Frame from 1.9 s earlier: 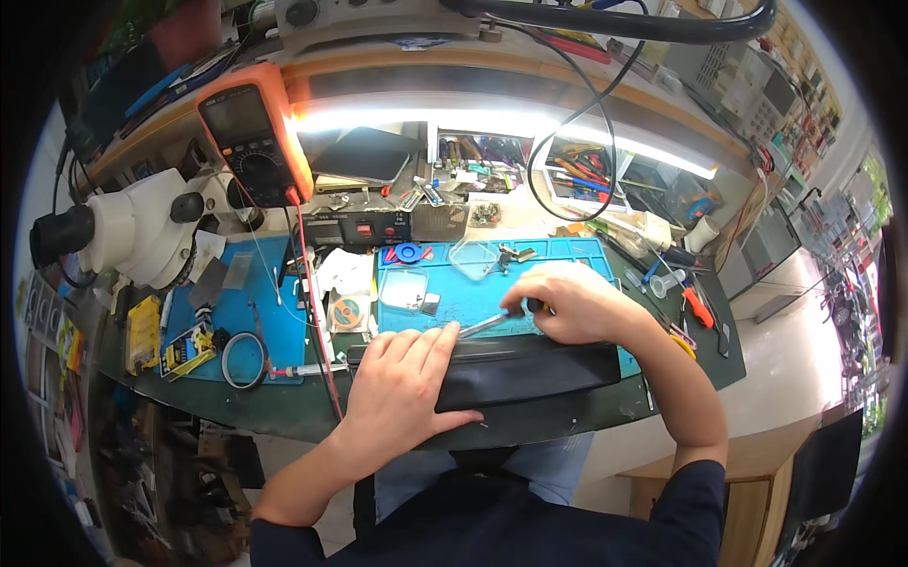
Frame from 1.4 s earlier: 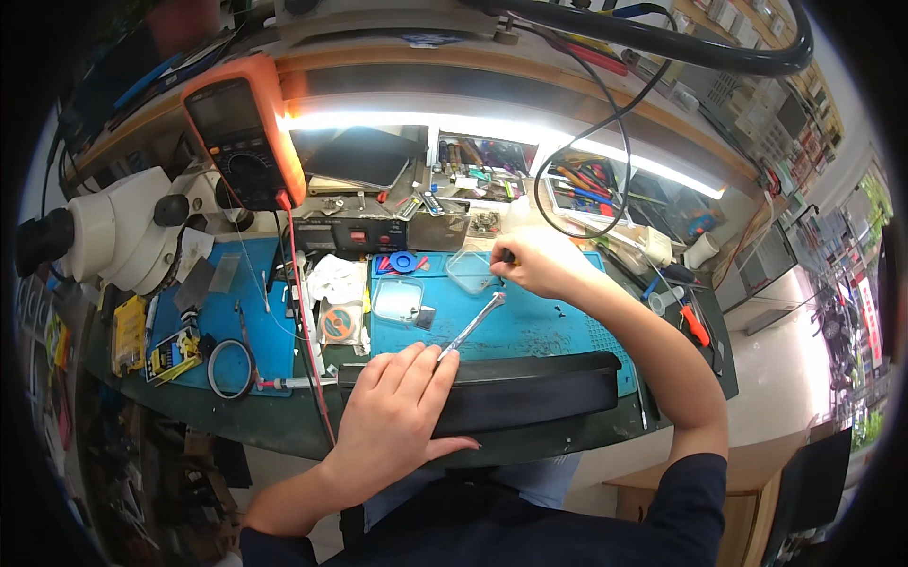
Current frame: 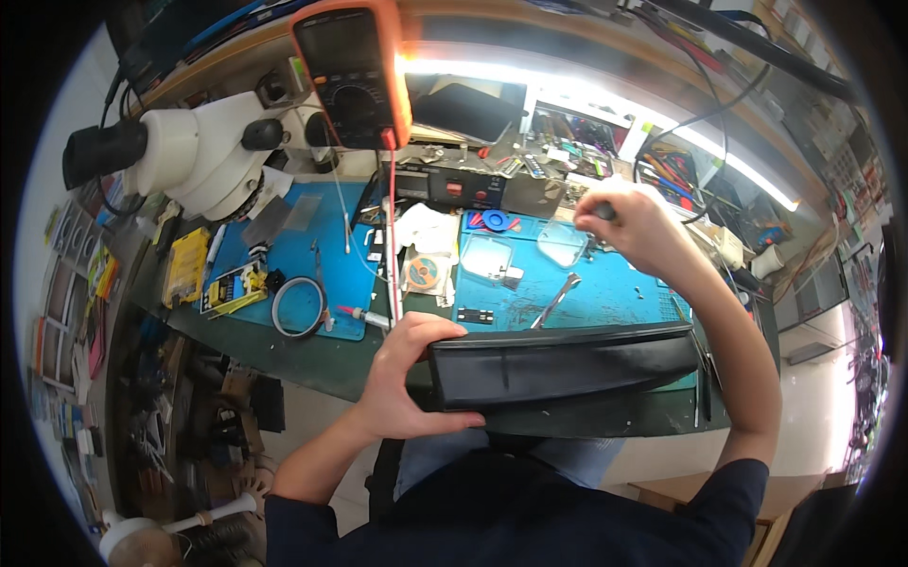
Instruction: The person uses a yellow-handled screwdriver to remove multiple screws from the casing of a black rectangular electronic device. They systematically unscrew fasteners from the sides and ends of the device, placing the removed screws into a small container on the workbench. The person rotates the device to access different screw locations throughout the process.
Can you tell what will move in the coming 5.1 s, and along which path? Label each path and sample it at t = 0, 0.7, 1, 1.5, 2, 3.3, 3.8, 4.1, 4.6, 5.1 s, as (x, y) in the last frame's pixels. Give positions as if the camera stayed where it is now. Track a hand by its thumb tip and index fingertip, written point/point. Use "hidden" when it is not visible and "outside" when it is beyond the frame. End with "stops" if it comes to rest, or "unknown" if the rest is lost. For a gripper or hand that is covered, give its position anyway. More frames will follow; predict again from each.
yellow and black screwdriver: (606, 213) (630, 290) (620, 309) (609, 307) (606, 283) (615, 286) (615, 287) (615, 284) (621, 277) (717, 348)
left hand: (477, 416)/(465, 333) (511, 391)/(458, 302) (508, 393)/(458, 303) (510, 394)/(461, 306) (514, 397)/(466, 309) (507, 386)/(462, 302) (506, 385)/(459, 300) (507, 384)/(460, 302) (506, 380)/(461, 296) (499, 384)/(455, 300)
right hand: (579, 227)/(582, 220) (575, 310)/(573, 297) (586, 322)/(582, 310) (579, 323)/(580, 313) (574, 324)/(574, 311) (562, 323)/(579, 305) (562, 323)/(580, 306) (560, 324)/(582, 303) (570, 308)/(588, 294) (745, 353)/(768, 309)

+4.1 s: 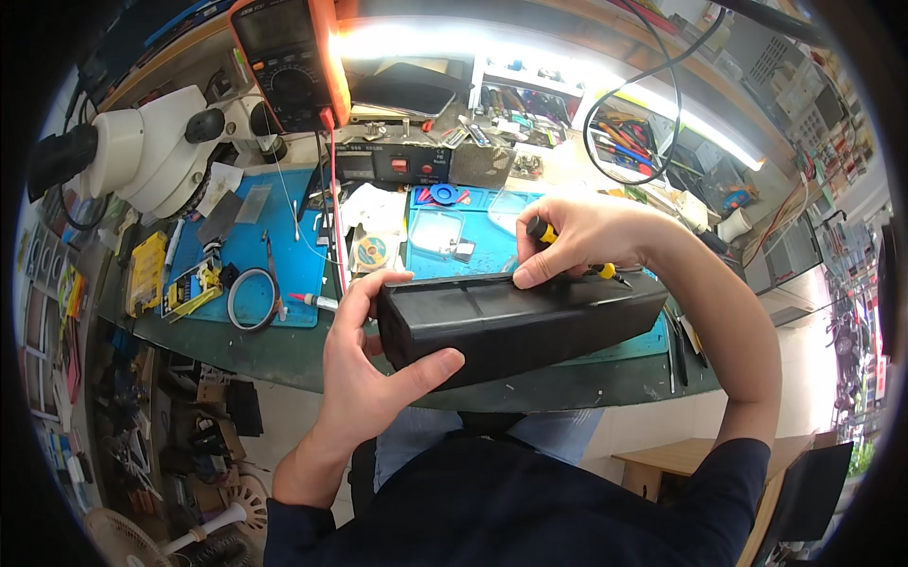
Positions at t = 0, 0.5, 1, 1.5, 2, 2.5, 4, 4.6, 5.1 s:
yellow and black screwdriver: (567, 247) (573, 239) (684, 302) (605, 298) (602, 297) (578, 322) (581, 332) stops
right hand: (512, 291)/(535, 269) (521, 274)/(541, 260) (715, 305)/(736, 259) (601, 306)/(646, 286) (597, 308)/(643, 287) (575, 342)/(596, 330) (551, 353)/(599, 274) (559, 350)/(618, 267) (556, 356)/(612, 280)

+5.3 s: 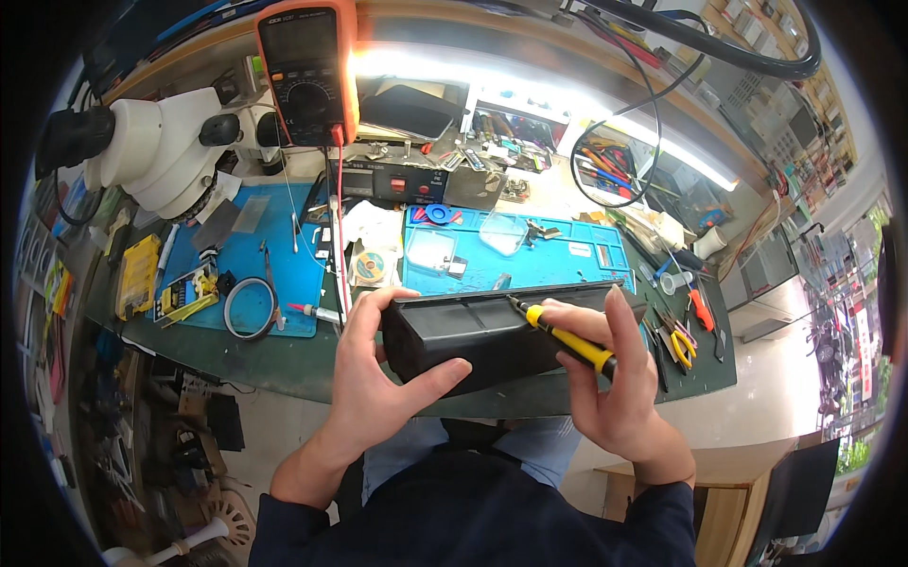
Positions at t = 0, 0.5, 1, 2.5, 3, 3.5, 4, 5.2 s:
black rectangular device casing: (508, 339) (511, 340) (513, 340) (515, 366) stops
yellow and black screwdriver: (567, 337) (568, 342) (567, 343) (525, 224) (523, 228) (523, 228) (517, 220) (510, 229)
left hand: (462, 366)/(413, 298) (465, 368)/(415, 299) (463, 370)/(414, 300) (432, 424)/(411, 344) (430, 422)/(406, 331) (425, 421)/(400, 324) stops
right hand: (537, 354)/(596, 276) (543, 355)/(597, 283) (538, 361)/(597, 287) (522, 239)/(531, 229) (524, 251)/(534, 232) (524, 244)/(532, 232) (513, 246)/(527, 230) (513, 241)/(517, 237)

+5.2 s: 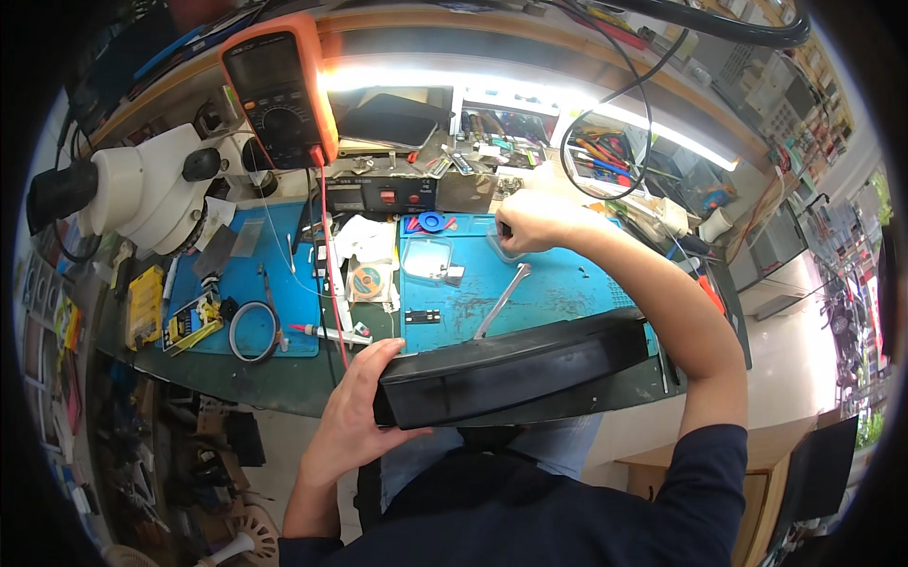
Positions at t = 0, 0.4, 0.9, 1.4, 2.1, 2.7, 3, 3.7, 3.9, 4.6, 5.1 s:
black rectangular device casing: (514, 371) (512, 371) (513, 371) (512, 370) (526, 369) (528, 323) (524, 292) stops
yellow and black screwdriver: (506, 230) (506, 233) (504, 234) (500, 230) (672, 280) (659, 363) (609, 367) (534, 371) (530, 372) (533, 365) (531, 364)
left hand: (428, 432)/(400, 342) (427, 432)/(401, 342) (427, 433)/(401, 343) (427, 432)/(399, 342) (450, 439)/(415, 357) (442, 318)/(411, 285) (438, 245)/(403, 264) (466, 243)/(424, 265) (462, 244)/(424, 266) (456, 245)/(425, 274) (455, 236)/(430, 271)
right hand: (511, 241)/(515, 236) (514, 249)/(515, 241) (509, 255)/(507, 244) (498, 246)/(500, 239) (628, 274)/(625, 261) (627, 352)/(627, 345) (581, 352)/(580, 344) (523, 346)/(528, 329) (524, 348)/(526, 331) (526, 344)/(523, 331) (503, 333)/(519, 330)

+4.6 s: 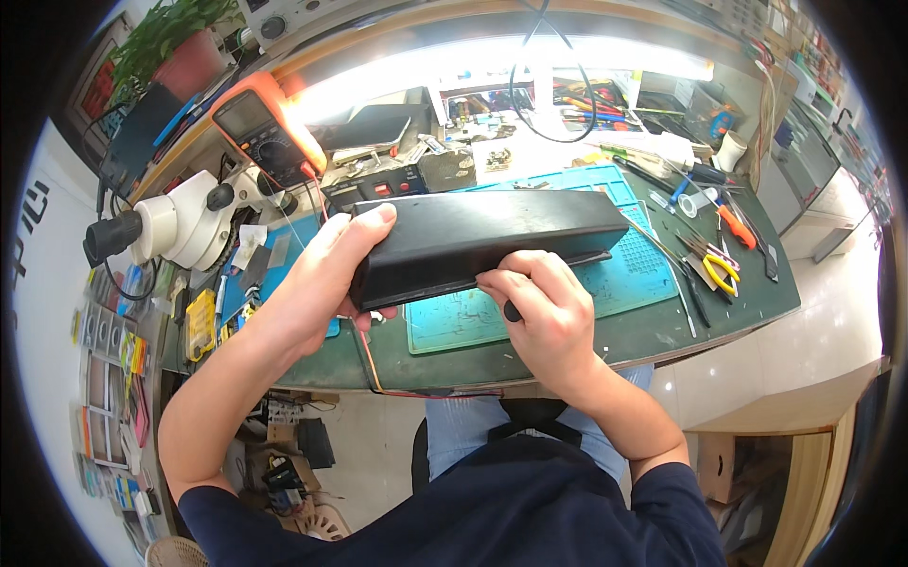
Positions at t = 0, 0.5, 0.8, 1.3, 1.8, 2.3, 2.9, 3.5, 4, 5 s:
black rectangular device casing: (485, 241) (484, 239) (482, 239) (476, 239) (473, 237) stops
yellow and black screwdriver: (512, 312) (512, 312) (531, 310) (518, 309) (517, 310) (513, 311) (523, 313) (526, 313) (524, 314) (524, 305)
left hand: (387, 206)/(394, 242) (387, 200)/(398, 239) (386, 201)/(394, 239) (389, 199)/(408, 245) (389, 202)/(409, 247) (391, 201)/(411, 251) (385, 196)/(413, 245) (384, 193)/(412, 244) stops
right hand: (505, 293)/(491, 278) (482, 286)/(489, 278) (496, 287)/(502, 281) (494, 282)/(496, 273) (493, 285)/(492, 275) (496, 289)/(491, 279) (491, 286)/(489, 275) (490, 285)/(492, 273) (489, 285)/(494, 266) (488, 278)/(488, 259)

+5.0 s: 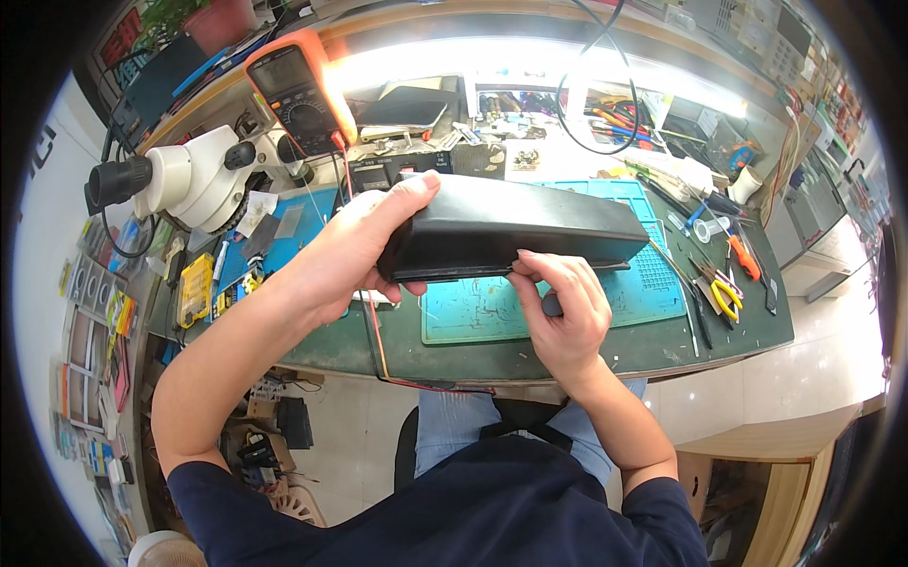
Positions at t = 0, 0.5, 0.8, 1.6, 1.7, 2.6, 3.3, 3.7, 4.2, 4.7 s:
black rectangular device casing: (514, 228) (514, 229) (514, 230) (476, 242) stops
yellow and black screwdriver: (552, 306) (581, 306) (628, 269) (549, 233) (549, 233) (533, 228) (504, 202) (509, 204) (502, 204) (496, 207)
small screw: hidden (511, 266) (502, 264) (475, 268) (474, 268) (483, 265) stops
left hand: (434, 171)/(441, 227) (430, 171)/(439, 216) (419, 172)/(428, 212) (371, 202)/(390, 235) stops
right hand: (517, 275)/(524, 256) (555, 270)/(556, 252) (673, 218)/(652, 215) (560, 208)/(568, 181) (560, 208)/(567, 181) (520, 228)/(523, 169) (495, 216)/(474, 133) (495, 225)/(475, 129) (491, 215)/(472, 130) (475, 230)/(474, 142)

